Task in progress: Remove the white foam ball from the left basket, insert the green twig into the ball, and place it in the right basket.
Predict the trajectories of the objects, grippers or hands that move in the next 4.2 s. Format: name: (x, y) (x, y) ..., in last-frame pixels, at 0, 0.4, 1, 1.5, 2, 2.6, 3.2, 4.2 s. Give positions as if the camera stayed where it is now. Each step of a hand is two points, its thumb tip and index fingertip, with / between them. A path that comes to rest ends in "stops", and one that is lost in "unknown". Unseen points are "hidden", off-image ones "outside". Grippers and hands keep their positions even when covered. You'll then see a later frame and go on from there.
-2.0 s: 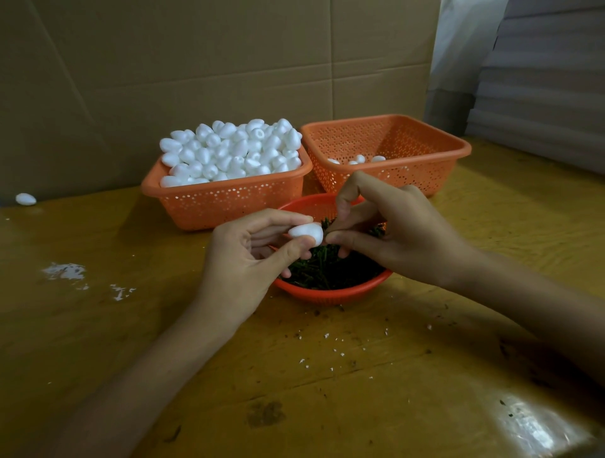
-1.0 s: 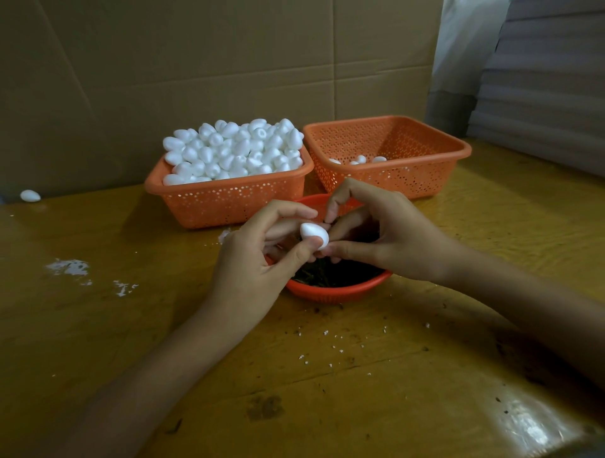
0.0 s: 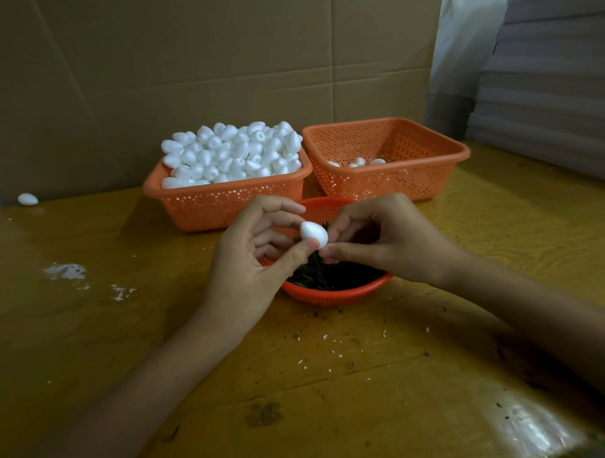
white foam ball: (314, 234) (350, 157) (410, 148) hidden hidden hidden hidden hidden
green twig: (344, 198) (360, 173) (421, 154) hidden hidden hidden hidden hidden
left hand: (317, 242)/(300, 212) (300, 224)/(285, 193) (311, 236)/(304, 205) (313, 239)/(305, 210) (326, 251)/(329, 262) (263, 177)/(271, 167) (263, 171)/(263, 170) (309, 233)/(304, 207)
right hand: (324, 254)/(328, 246) (360, 178)/(357, 177) (413, 153)/(420, 165) (415, 139)/(427, 153) (340, 261)/(324, 256) (341, 263)/(319, 259) (343, 263)/(321, 259) (327, 253)/(321, 249)

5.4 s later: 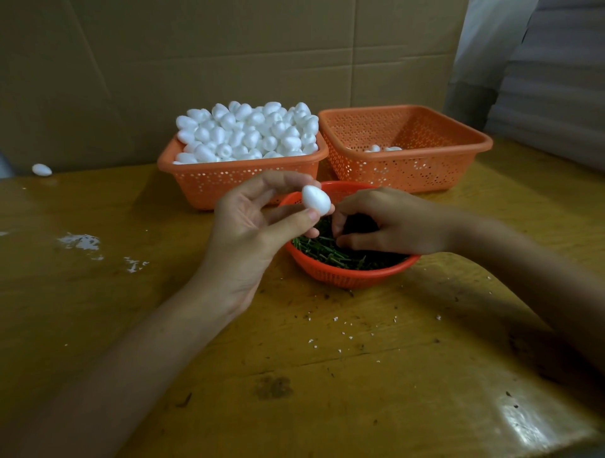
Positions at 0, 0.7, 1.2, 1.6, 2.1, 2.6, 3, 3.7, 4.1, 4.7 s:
white foam ball: (316, 199) (321, 213) (327, 217) (333, 225) (337, 223) (329, 212) (322, 206) (314, 211) (318, 216) (323, 218)
left hand: (319, 215)/(313, 181) (323, 234)/(320, 212) (336, 234)/(322, 204) (344, 246)/(332, 202) (351, 241)/(332, 187) (338, 224)/(322, 176) (327, 213)/(319, 173) (317, 221)/(313, 204) (322, 234)/(323, 211) (332, 235)/(319, 188)

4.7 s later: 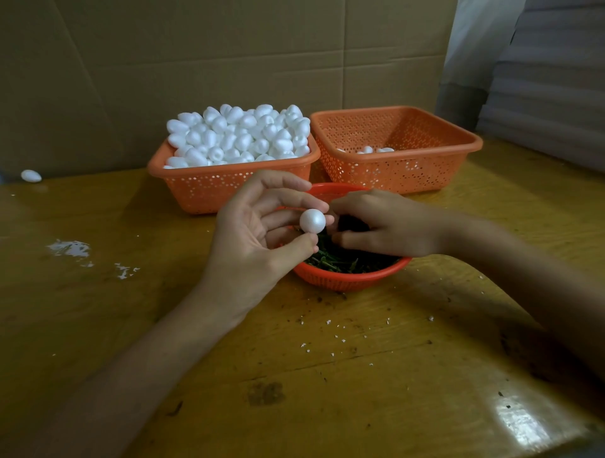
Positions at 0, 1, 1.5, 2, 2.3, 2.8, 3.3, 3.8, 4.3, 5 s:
white foam ball: (313, 221) (304, 210) (304, 209) (304, 206) (307, 209) (310, 207) (302, 207) (296, 196) (299, 197) (302, 203)
green twig: hidden hidden hidden hidden hidden hidden hidden (333, 179) (320, 195) (325, 200)
left hand: (323, 238)/(308, 191) (303, 219)/(306, 180) (305, 215)/(309, 196) (302, 207)/(307, 192) (304, 210)/(310, 194) (303, 205)/(309, 191) (298, 211)/(302, 190) (285, 188)/(302, 181) (290, 193)/(302, 180) (305, 210)/(300, 189)
right hand: (335, 236)/(333, 236) (330, 230)/(327, 230) (336, 232)/(329, 228) (337, 241)/(320, 235) (344, 251)/(312, 248) (332, 253)/(318, 250) (328, 235)/(323, 231) (342, 178)/(347, 176) (335, 202)/(337, 189) (328, 201)/(330, 195)

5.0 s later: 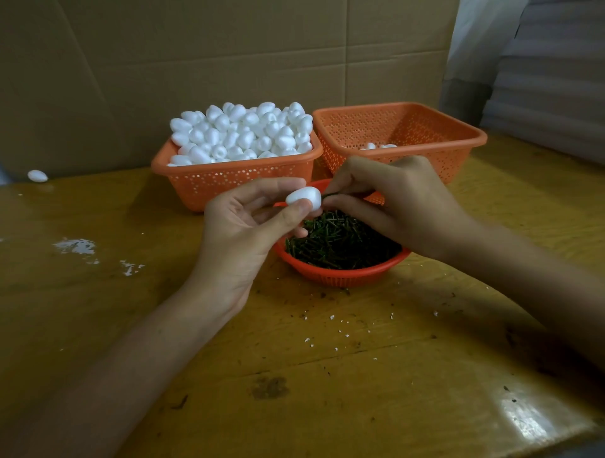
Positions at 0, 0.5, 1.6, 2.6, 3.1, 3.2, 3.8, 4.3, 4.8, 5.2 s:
white foam ball: (304, 198) (308, 201) (313, 201) (308, 196) (309, 201) (311, 190) (332, 165) (357, 133) (404, 91) (417, 107)
green twig: (328, 195) (328, 201) hidden hidden hidden hidden hidden (356, 155) (400, 112) (432, 114)
left hand: (307, 205)/(303, 184) (311, 204)/(310, 185) (318, 209)/(302, 189) (303, 194)/(300, 184) (300, 208)/(298, 179) (300, 207)/(296, 169) (339, 245)/(326, 254) (347, 262)/(330, 269) stops
right hand: (330, 196)/(332, 190) (329, 203)/(331, 198) (323, 218)/(325, 222) (330, 209)/(323, 217) (328, 213)/(321, 214) (330, 203)/(322, 208) (345, 181)/(342, 173) (360, 158)/(345, 164) (393, 117)/(386, 118) (430, 112)/(429, 128)

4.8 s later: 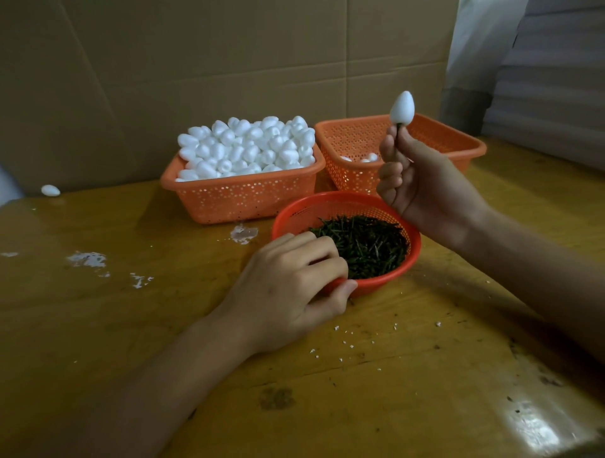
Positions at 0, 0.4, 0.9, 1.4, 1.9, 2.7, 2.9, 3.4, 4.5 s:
white foam ball: (403, 109) (417, 122) (411, 153) hidden hidden hidden hidden hidden hidden
green twig: (399, 128) (431, 128) hidden hidden hidden hidden hidden hidden hidden
white foam ball: hidden hidden hidden hidden hidden hidden hidden (213, 140) (278, 207)
white foam ball: hidden hidden hidden hidden hidden hidden hidden (136, 217) (144, 277)
left hand: (351, 273)/(335, 282) (352, 275)/(335, 283) (354, 277)/(336, 283) (355, 279)/(339, 280) (341, 246)/(323, 244) (229, 169)/(231, 163) (232, 171)/(245, 170) (226, 144)/(221, 131) (270, 206)/(270, 190)
right hand: (393, 133)/(386, 134) (429, 126)/(428, 141) (422, 134)/(432, 142) (334, 252)/(325, 252) (334, 267)/(324, 266) (333, 263)/(315, 257) (339, 261)/(320, 254) (334, 262)/(317, 257) (336, 224)/(330, 216)

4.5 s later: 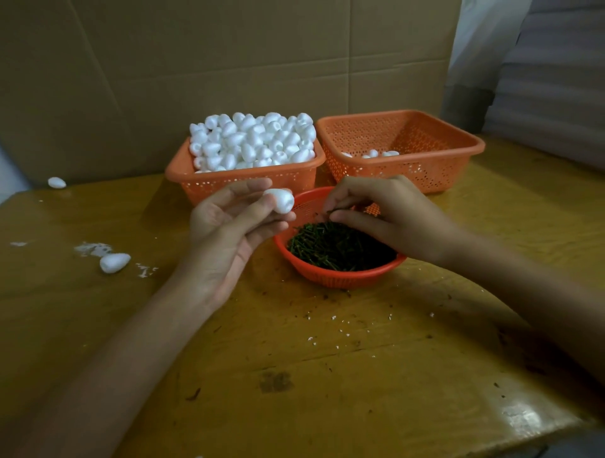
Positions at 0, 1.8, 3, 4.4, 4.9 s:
white foam ball: (279, 200) (271, 213) (279, 214) (270, 202) (277, 210)
left hand: (271, 199)/(271, 183) (272, 220)/(278, 198) (283, 228)/(275, 195) (277, 214)/(271, 188) (283, 228)/(276, 201)
right hand: (335, 218)/(329, 210) (326, 228)/(319, 219) (326, 228)/(319, 221) (328, 219)/(313, 208) (329, 217)/(313, 207)

